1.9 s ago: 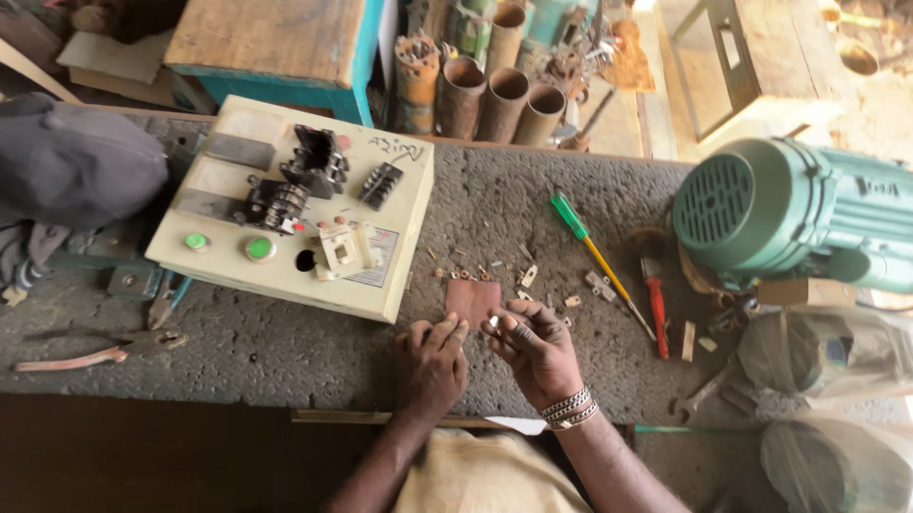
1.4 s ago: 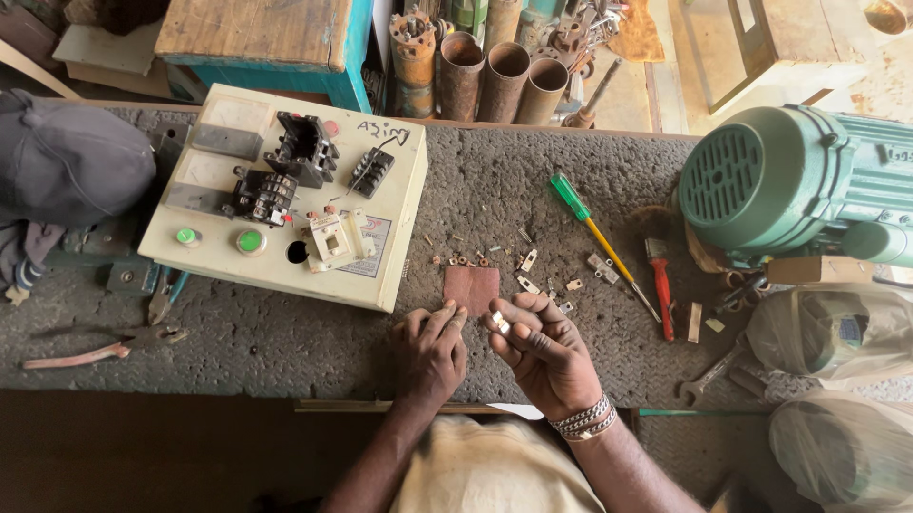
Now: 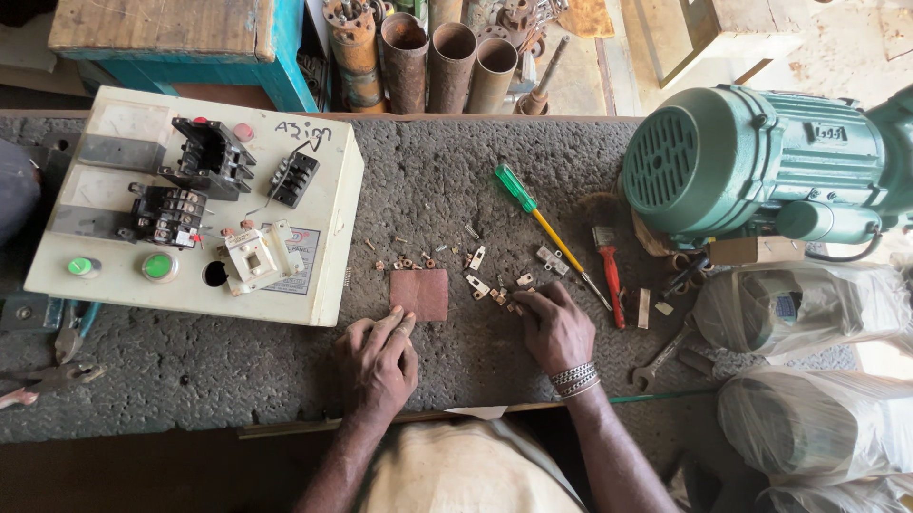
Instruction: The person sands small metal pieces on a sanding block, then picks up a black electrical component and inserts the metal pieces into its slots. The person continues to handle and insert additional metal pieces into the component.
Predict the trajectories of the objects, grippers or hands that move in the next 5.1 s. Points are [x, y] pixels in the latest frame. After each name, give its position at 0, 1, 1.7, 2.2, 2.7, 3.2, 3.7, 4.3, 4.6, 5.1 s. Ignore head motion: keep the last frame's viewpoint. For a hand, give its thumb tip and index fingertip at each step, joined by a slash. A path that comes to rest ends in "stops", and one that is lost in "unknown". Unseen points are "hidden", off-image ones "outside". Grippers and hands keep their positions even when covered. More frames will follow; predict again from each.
pointed flat metal terminal plate: [478, 285] [478, 285] [478, 285] [478, 285] [478, 285] [478, 285] [493, 254] stops
right hand: [519, 308]/[516, 298] [562, 307]/[564, 301] [505, 302]/[507, 292] [550, 291]/[554, 288] [574, 324]/[576, 314] [495, 295]/[496, 286] [500, 263]/[503, 251] [556, 274]/[554, 263] [598, 319]/[598, 308] [571, 322]/[574, 314]

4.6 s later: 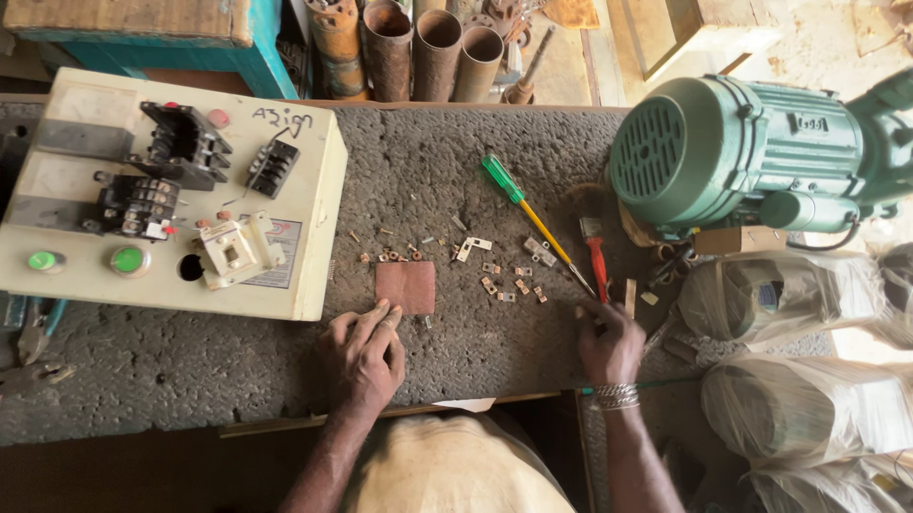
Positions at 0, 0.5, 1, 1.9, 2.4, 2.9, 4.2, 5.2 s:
small copper contact piece: [539, 294] [539, 294] [543, 302] hidden hidden hidden [406, 284] [414, 294]
right hand: [584, 311]/[584, 300] [558, 314]/[561, 306] [545, 302]/[541, 290] [406, 353]/[398, 292] [396, 353]/[402, 279] [417, 340]/[420, 271] [419, 334]/[417, 275] [404, 350]/[410, 276]

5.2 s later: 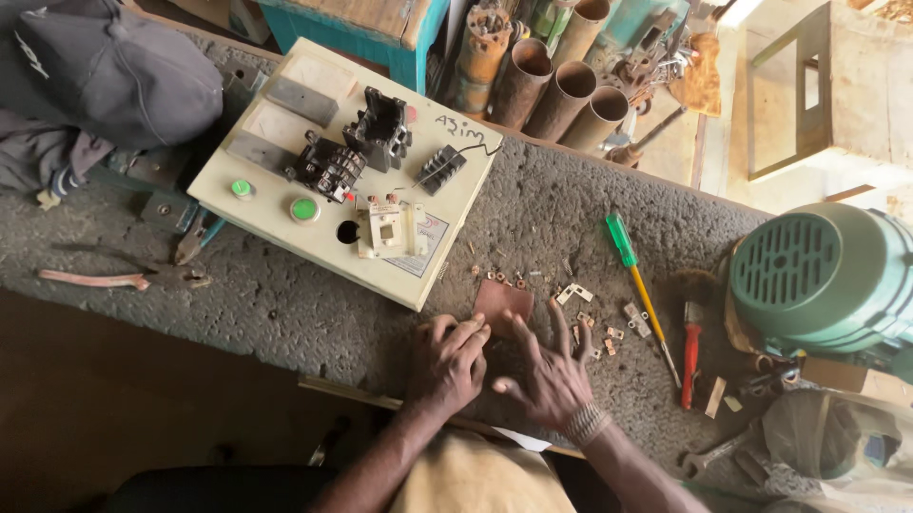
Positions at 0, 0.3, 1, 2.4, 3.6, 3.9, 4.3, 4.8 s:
small copper contact piece: [508, 315] [508, 314] [501, 305] hidden [504, 309] [506, 312] [509, 315] [538, 333]
right hand: [486, 365]/[508, 296] [486, 369]/[508, 297] [481, 370]/[509, 294] [472, 380]/[501, 300] [476, 383]/[506, 299] [485, 369]/[506, 296] [516, 342]/[514, 322] [567, 346]/[567, 327]

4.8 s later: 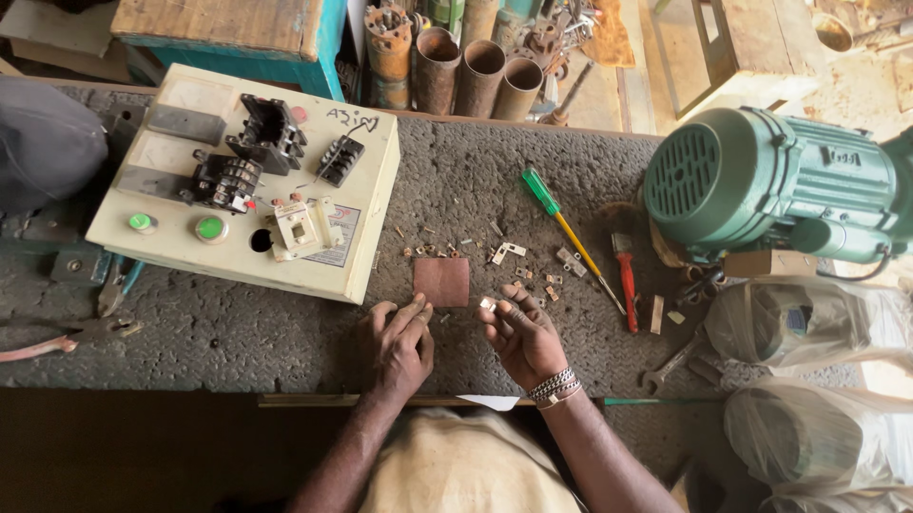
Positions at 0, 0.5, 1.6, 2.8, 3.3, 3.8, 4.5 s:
reddish-brown sandpaper square: [441, 281] [441, 281] [441, 281] [441, 281] [426, 287] [441, 282] [448, 299]
small copper contact piece: [488, 304] [499, 311] [565, 277] [554, 288] stops
left hand: [423, 327]/[427, 305] [424, 328]/[427, 305] [422, 329]/[425, 304] [421, 330]/[426, 305] [410, 338]/[415, 313] [401, 320]/[400, 311] [436, 355]/[419, 293]
right hand: [509, 306]/[507, 289] [524, 314]/[524, 294] [567, 275]/[570, 266] [572, 296]/[571, 288] [444, 307]/[453, 259] [456, 293]/[466, 287] [474, 338]/[477, 329]

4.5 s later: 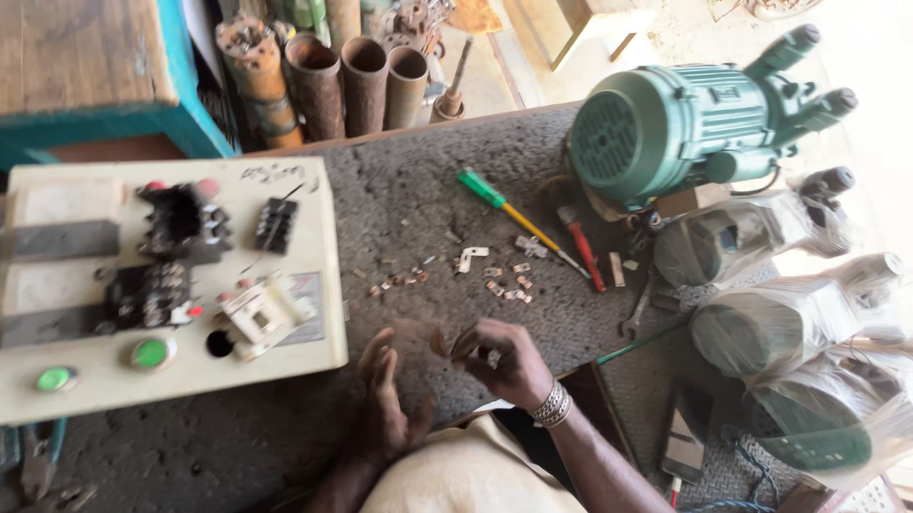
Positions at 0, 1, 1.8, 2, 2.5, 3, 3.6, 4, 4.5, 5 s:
black slotted contactor housing: [184, 224] [184, 224] [184, 224] [184, 224] [155, 282] [51, 259] [425, 355] [423, 350] [424, 345] [423, 341]
grey metal contact strips: [531, 245] [510, 233] [463, 323] [457, 329] [451, 316] [449, 309] stops
left hand: [431, 392]/[391, 348] [429, 383]/[406, 358] [408, 389]/[400, 360] [398, 396]/[393, 374] [210, 296]/[116, 213] [168, 300]/[17, 238] [430, 387]/[404, 330] [428, 382]/[401, 327] [434, 379]/[404, 323] [431, 361]/[409, 323]
right hand: [460, 359]/[459, 350] [524, 247]/[513, 226] [458, 329]/[444, 305] [453, 333]/[436, 314] [459, 335]/[452, 322] [475, 309]/[469, 302] [471, 319]/[465, 284] [471, 319]/[460, 288] [468, 318]/[455, 300] [464, 332]/[449, 297]

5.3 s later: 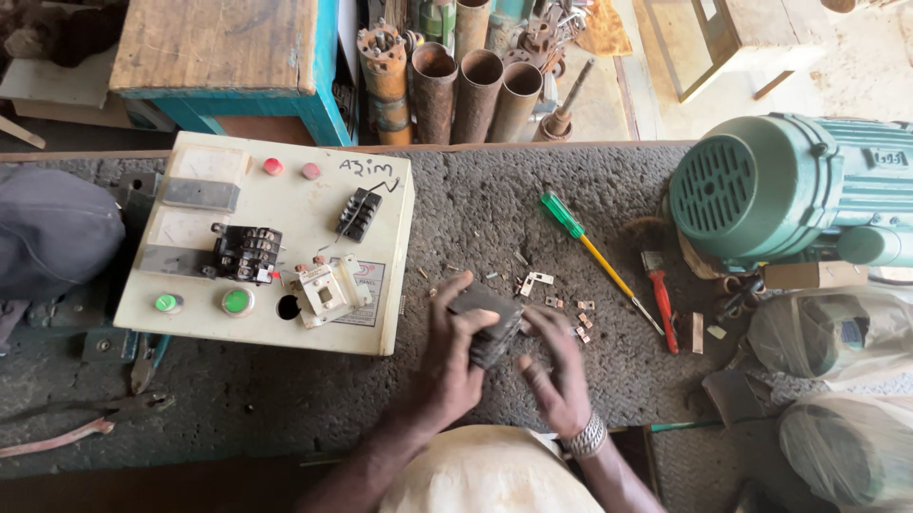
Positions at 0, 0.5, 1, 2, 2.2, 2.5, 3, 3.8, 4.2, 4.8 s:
black slotted contactor housing: [484, 321] [471, 318] [471, 304] [474, 315] [466, 309] [477, 313] [474, 305] [475, 336] [477, 330] [452, 298]
red-handled brush: [658, 288] [658, 288] [658, 288] [658, 288] [658, 288] [658, 288] [658, 288] [658, 288] [656, 260] [502, 309]
left hand: [492, 337]/[491, 310] [485, 336]/[478, 310] [486, 318]/[483, 288] [476, 329]/[474, 291] [481, 329]/[479, 297] [477, 314]/[459, 280] [477, 323]/[484, 294] [466, 357]/[455, 297] [446, 320]/[463, 283] [459, 276]/[460, 265]
right hand: [517, 365]/[523, 310] [485, 413]/[489, 328] [514, 349]/[509, 282] [536, 347]/[516, 297] [514, 362]/[488, 318] [486, 401]/[469, 379] [508, 354]/[512, 292] [611, 317]/[615, 290] [654, 271]/[668, 260] [511, 350]/[498, 295]

